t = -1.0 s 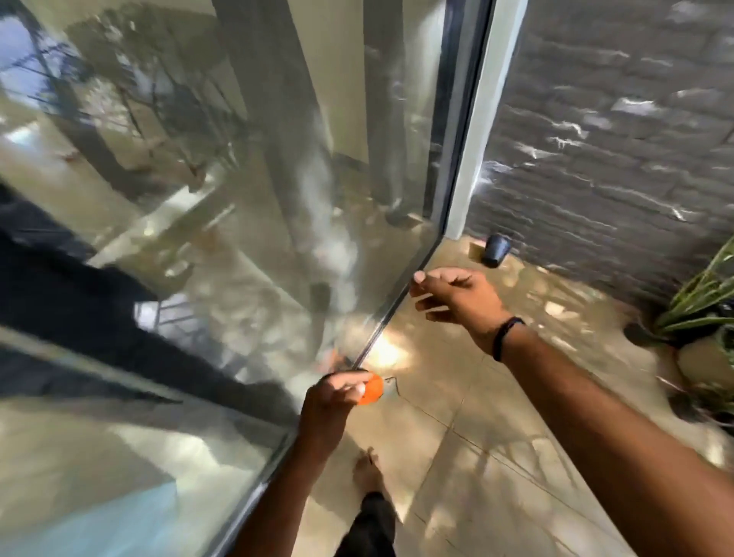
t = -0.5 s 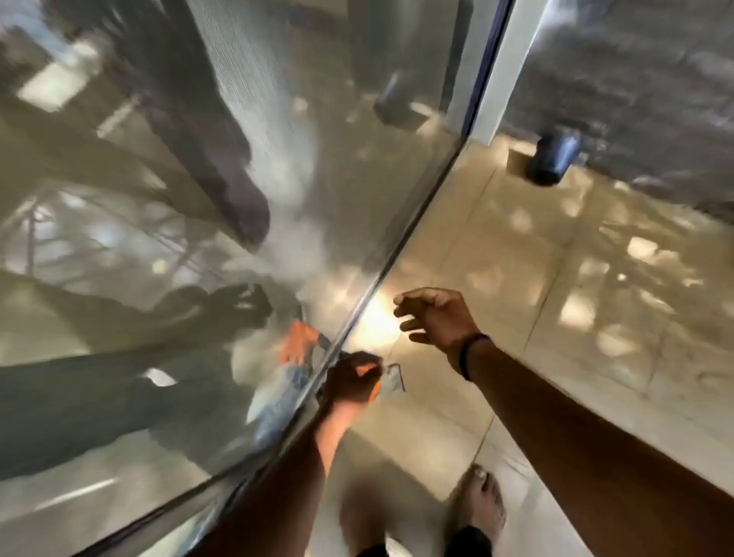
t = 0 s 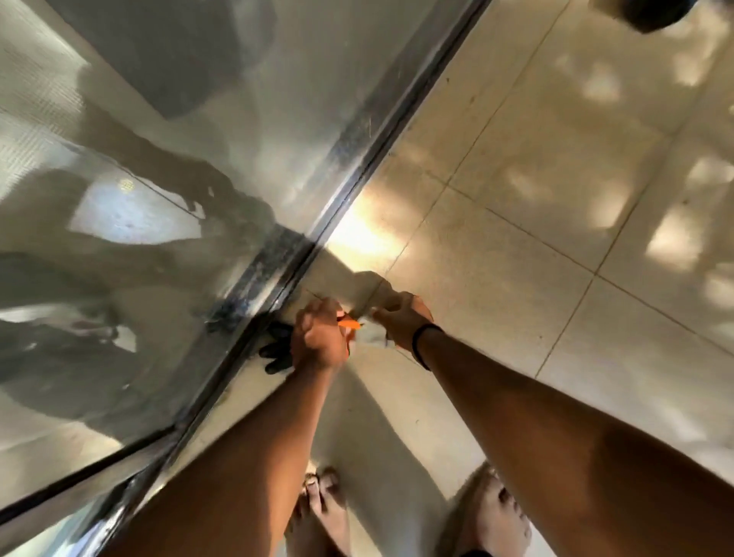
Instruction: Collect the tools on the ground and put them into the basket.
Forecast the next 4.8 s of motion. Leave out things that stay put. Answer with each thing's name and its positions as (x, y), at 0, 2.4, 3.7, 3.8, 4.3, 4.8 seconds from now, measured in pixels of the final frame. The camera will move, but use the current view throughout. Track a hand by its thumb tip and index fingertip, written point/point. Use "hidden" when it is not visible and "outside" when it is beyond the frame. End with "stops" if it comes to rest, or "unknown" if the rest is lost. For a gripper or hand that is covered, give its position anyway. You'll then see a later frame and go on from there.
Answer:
orange and black work glove: (342, 331) outside hidden hidden hidden hidden
left hand: (339, 326)/(331, 315) outside unknown
right hand: (363, 314)/(375, 311) outside unknown

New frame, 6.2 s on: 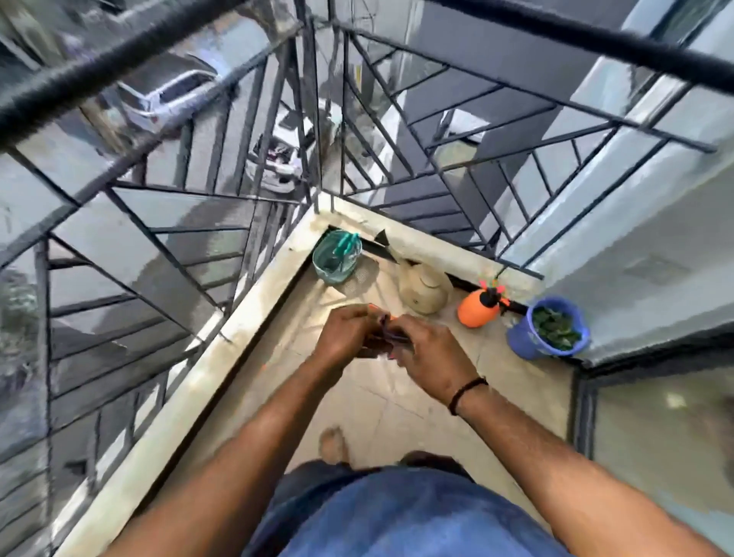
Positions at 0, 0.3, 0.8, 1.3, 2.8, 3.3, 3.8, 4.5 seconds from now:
orange and black work glove: (380, 331) (375, 288) (347, 232) (346, 238) hidden hidden hidden hidden
orange and black work glove: (391, 334) (381, 281) (351, 228) (349, 233) hidden hidden hidden hidden
left hand: (376, 329)/(389, 325) (376, 257)/(376, 270) (353, 247)/(353, 239) (336, 240)/(336, 246) (541, 281)/(549, 286) outside outside unknown
right hand: (396, 353)/(386, 333) (404, 280)/(389, 272) (358, 232)/(369, 236) (355, 234)/(352, 230) (598, 384)/(596, 384) outside outside unknown

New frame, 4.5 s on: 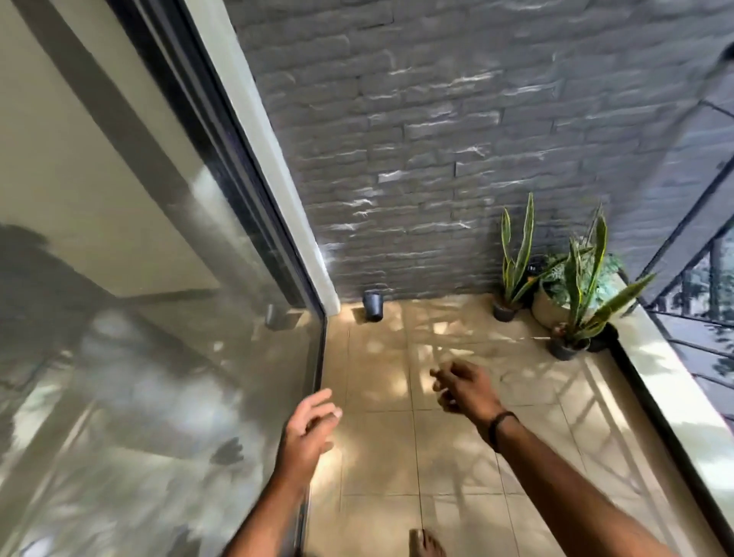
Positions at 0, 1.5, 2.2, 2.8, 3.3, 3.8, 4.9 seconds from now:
small black plastic pot: (373, 306) (373, 306) (367, 252) (435, 156) outside outside outside
left hand: (339, 414)/(334, 392) (371, 311)/(361, 317) (360, 247)/(365, 254) (427, 161)/(442, 178) outside outside outside
right hand: (434, 367)/(434, 380) (380, 300)/(386, 312) (382, 244)/(375, 253) (466, 147)/(462, 164) outside unknown

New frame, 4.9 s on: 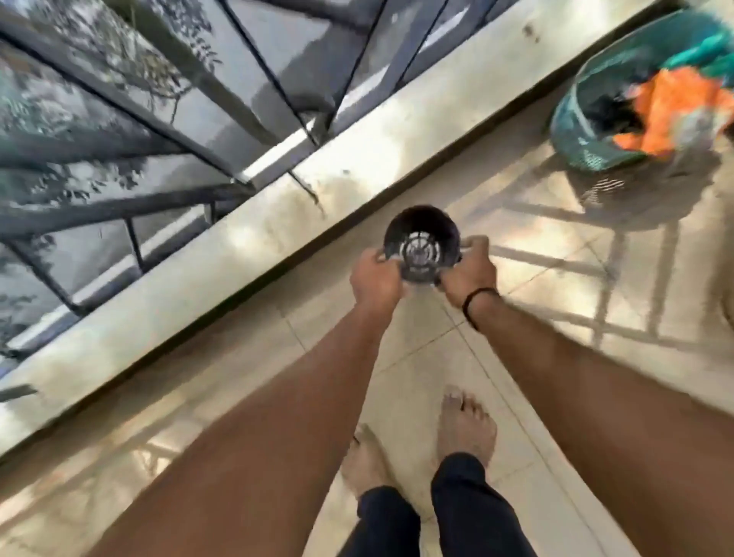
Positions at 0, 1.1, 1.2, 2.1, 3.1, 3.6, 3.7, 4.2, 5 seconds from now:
small black plastic pot: (421, 243) (415, 220) stops
left hand: (396, 270)/(399, 262) outside outside outside unknown
right hand: (434, 276)/(454, 253) outside outside outside unknown

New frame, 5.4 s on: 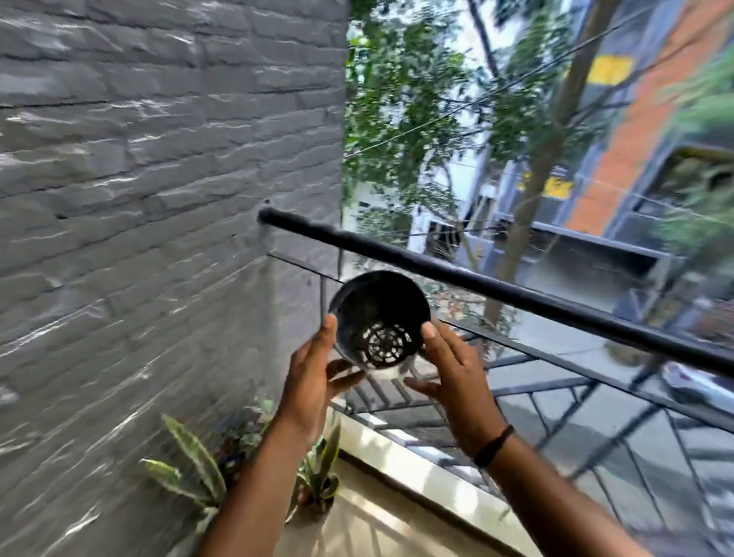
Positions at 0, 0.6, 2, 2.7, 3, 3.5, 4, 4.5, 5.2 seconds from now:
small black plastic pot: (380, 323) outside hidden outside outside outside outside outside outside
left hand: (333, 321)/(354, 323) outside outside outside outside outside outside outside outside
right hand: (420, 329)/(412, 310) outside unknown

